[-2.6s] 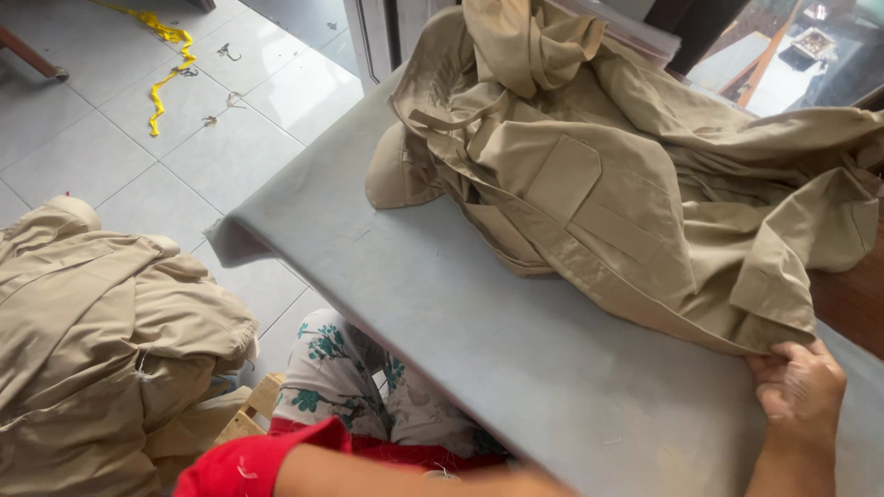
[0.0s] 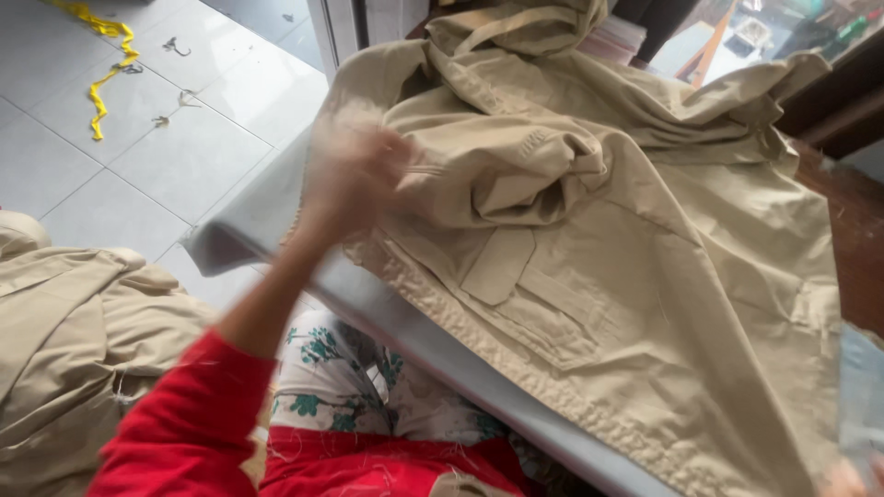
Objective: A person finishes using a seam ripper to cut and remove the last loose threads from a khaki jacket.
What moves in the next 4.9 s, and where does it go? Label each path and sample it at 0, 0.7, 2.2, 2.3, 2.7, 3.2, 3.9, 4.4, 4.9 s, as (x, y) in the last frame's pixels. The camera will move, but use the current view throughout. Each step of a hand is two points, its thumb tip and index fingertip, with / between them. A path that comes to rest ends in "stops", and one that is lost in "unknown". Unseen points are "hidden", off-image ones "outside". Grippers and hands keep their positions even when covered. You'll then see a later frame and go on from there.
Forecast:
khaki jacket: (608, 228) (591, 239) (591, 238) (590, 244) (589, 236) (582, 225) (581, 206) (577, 195) (576, 198)
dark thread snips (seam ripper): hidden outside hidden (644, 272) (538, 236) (560, 238) (575, 227) (537, 229) (555, 236)
left hand: (403, 145)/(412, 165) (511, 215)/(515, 197) (515, 269)/(504, 253) (524, 282)/(511, 260) (465, 244)/(456, 247) (481, 248)/(481, 251) (502, 244)/(499, 224) (497, 218)/(495, 214) (477, 246)/(471, 253)
right hand: (788, 464)/(774, 438) (660, 316)/(668, 308) (791, 354)/(797, 350) (632, 276)/(629, 270) (547, 257)/(550, 244) (562, 251)/(568, 243) (566, 222)/(557, 224) (549, 227)/(531, 236) (563, 221)/(540, 223)

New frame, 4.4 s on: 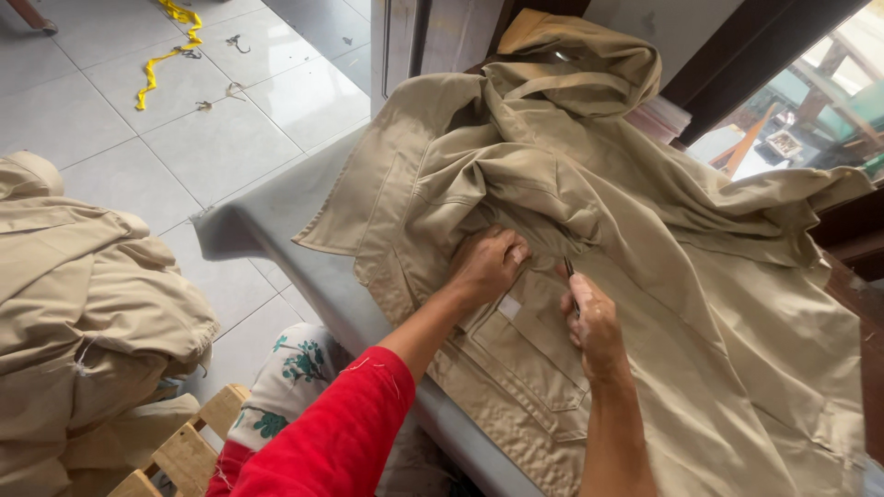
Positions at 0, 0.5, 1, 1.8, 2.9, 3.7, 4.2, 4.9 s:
khaki jacket: (615, 255) (611, 259) (613, 264) (603, 256) (595, 250) stops
dark thread snips (seam ripper): (572, 280) (587, 292) (586, 295) (557, 297) (525, 309) (524, 307) (525, 313) (549, 314)
left hand: (527, 262)/(525, 258) (500, 286)/(491, 292) (521, 296)/(515, 294) (526, 300)/(503, 294) (515, 284)/(511, 287) (518, 285)/(515, 287) (510, 313)/(501, 305) (504, 311)/(507, 306)
right hand: (581, 281)/(558, 287) (595, 279)/(568, 277) (594, 279)/(567, 275) (565, 310)/(560, 293) (525, 325)/(524, 299) (526, 318)/(521, 297) (528, 329)/(525, 304) (543, 327)/(545, 300)

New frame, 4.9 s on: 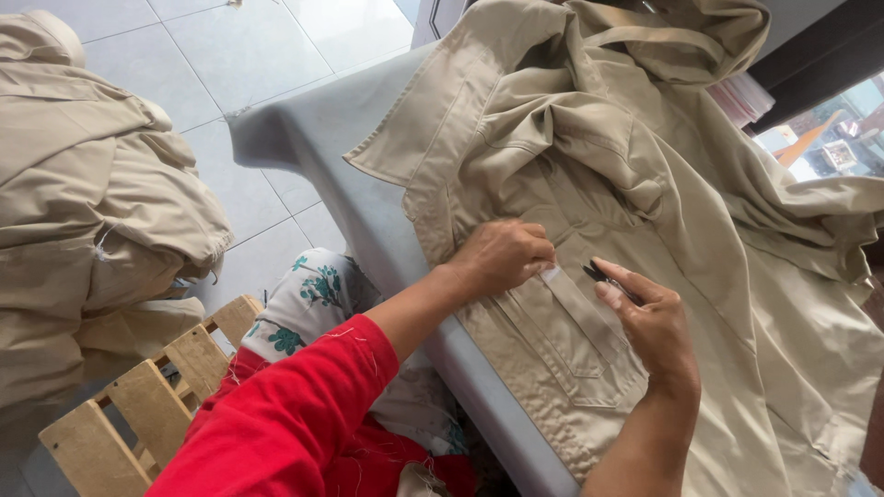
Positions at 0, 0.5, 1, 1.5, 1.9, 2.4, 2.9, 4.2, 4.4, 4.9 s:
khaki jacket: (660, 224) (665, 227) (668, 230) (667, 230) (663, 230) (666, 233) (664, 231) (665, 241) stops
dark thread snips (seam ripper): (609, 282) (588, 281) (586, 279) (583, 274) (594, 269) (576, 274) (572, 269) (612, 269) (612, 270) (627, 273)
left hand: (547, 272)/(551, 267) (558, 263)/(548, 257) (559, 261)/(552, 257) (555, 251)/(552, 250) (533, 258)/(533, 258) (538, 243)/(531, 240) (540, 238)/(536, 238) (525, 272)/(528, 269) (544, 252)/(538, 250) (576, 252)/(582, 246)
right hand: (591, 294)/(598, 267) (570, 294)/(574, 268) (573, 291)/(572, 268) (569, 287)/(567, 266) (590, 287)/(593, 265) (561, 289)/(561, 263) (557, 281)/(558, 257) (615, 269)/(606, 248) (618, 267)/(607, 246) (637, 266)/(625, 248)

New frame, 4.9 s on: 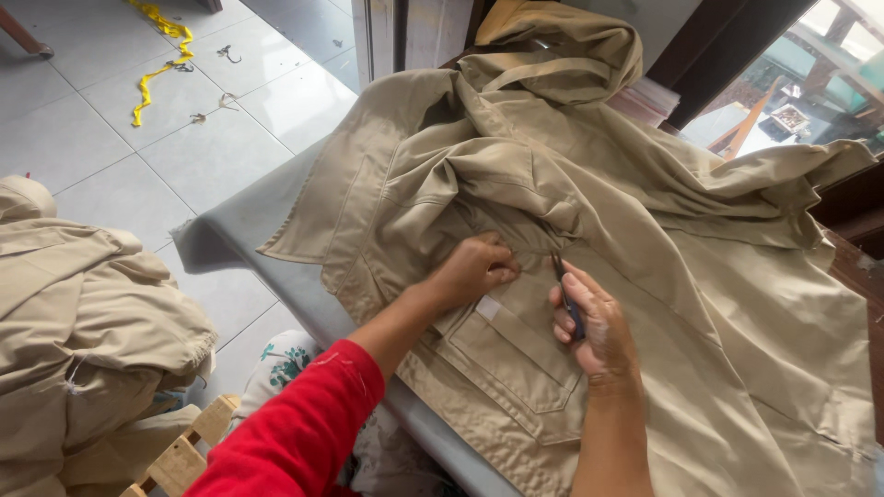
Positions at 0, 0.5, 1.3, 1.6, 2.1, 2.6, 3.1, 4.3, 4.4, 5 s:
khaki jacket: (601, 251) (600, 252) (599, 254) (602, 256) (600, 256) (600, 254) (604, 260) (604, 260) (604, 260) (553, 223)
dark thread snips (seam ripper): (566, 293) (538, 287) (534, 287) (540, 286) (584, 319) (581, 350) (592, 353) (595, 343) (595, 343) (615, 361)
left hand: (516, 283)/(520, 276) (506, 259)/(506, 255) (516, 272)/(511, 268) (508, 258)/(507, 256) (540, 335)/(538, 332) (549, 317)/(547, 319) outside outside (511, 489)/(479, 471) (494, 324)/(486, 320)
right hand: (571, 284)/(560, 269) (529, 301)/(532, 279) (529, 301)/(528, 282) (538, 301)/(536, 283) (581, 308)/(579, 291) (585, 370)/(578, 345) (600, 373)/(592, 347) (600, 367)/(590, 343) (601, 367)/(591, 343) (612, 360)/(604, 339)

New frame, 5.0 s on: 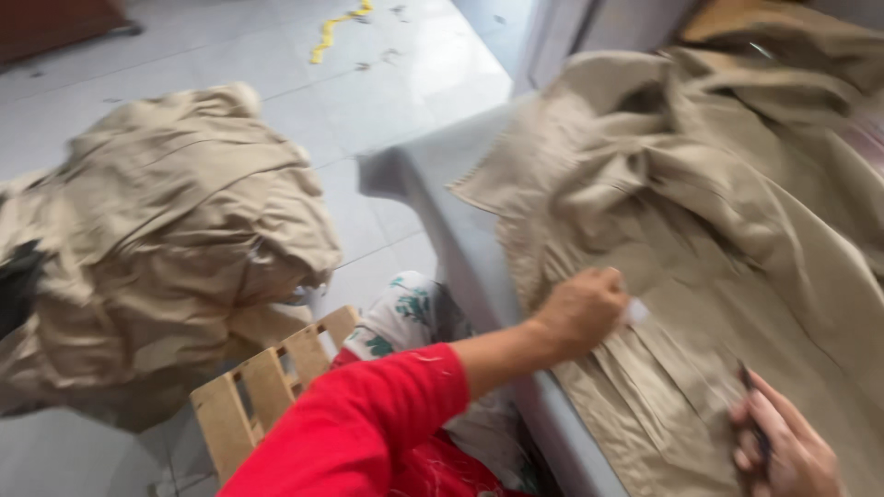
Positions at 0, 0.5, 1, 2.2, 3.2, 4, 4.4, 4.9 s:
khaki jacket: (718, 242) (746, 248) (784, 285) (787, 283) (778, 281) (773, 287) (772, 282) (765, 283)
dark thread snips (seam ripper): (753, 405) (746, 392) (730, 363) (688, 308) (665, 301) (730, 302) (634, 359) (610, 351)
left hand: (623, 322)/(615, 315) (611, 303)/(609, 304) (661, 342)/(634, 371) (650, 260)/(646, 263) (648, 279)/(646, 277) (593, 348)/(603, 338) (595, 334)/(587, 329) (594, 328)/(583, 327)
right hand: (751, 401)/(746, 378) (741, 392)/(741, 368) (728, 377)/(698, 355) (679, 319)/(690, 300) (663, 313)/(670, 299) (723, 310)/(719, 299) (619, 368)/(630, 351) (604, 364)/(608, 359)

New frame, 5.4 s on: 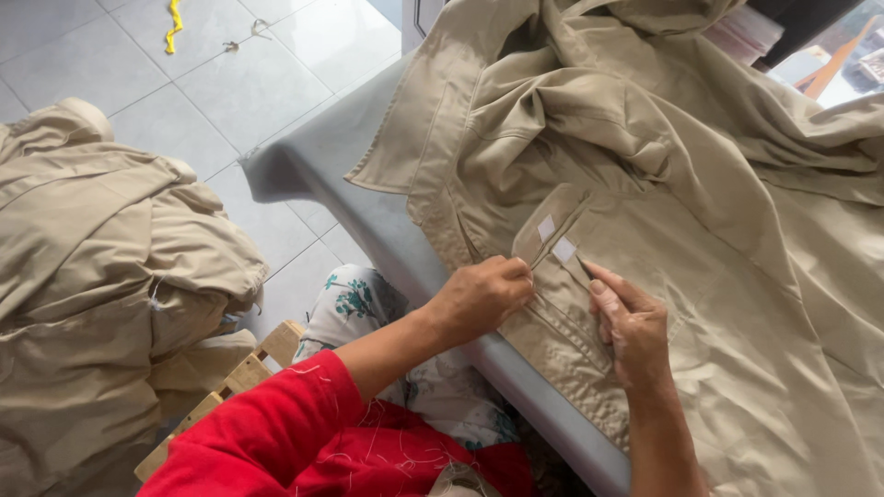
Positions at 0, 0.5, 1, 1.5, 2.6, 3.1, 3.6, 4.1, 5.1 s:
khaki jacket: (674, 197) (692, 193) (679, 197) (681, 192) (671, 195) (674, 199) (686, 210) (685, 197) (682, 188)
dark thread snips (seam ripper): (591, 276) (629, 286) (617, 279) (580, 263) (555, 234) (552, 233) (671, 266) (649, 218) (615, 228)
left hand: (530, 298)/(524, 298) (576, 408)/(583, 420) (524, 257)/(519, 263) (522, 242)/(520, 238) (531, 204)/(539, 212) (530, 204)/(539, 214) (558, 317)/(534, 318) (575, 225)/(566, 227) (553, 183)/(563, 178)
right hand: (596, 289)/(592, 271) (637, 279)/(613, 262) (621, 283)/(604, 269) (571, 280)/(576, 252) (556, 249)/(560, 232) (557, 250)/(556, 240) (647, 263)/(654, 250) (648, 228)/(647, 211) (595, 233)/(595, 223)

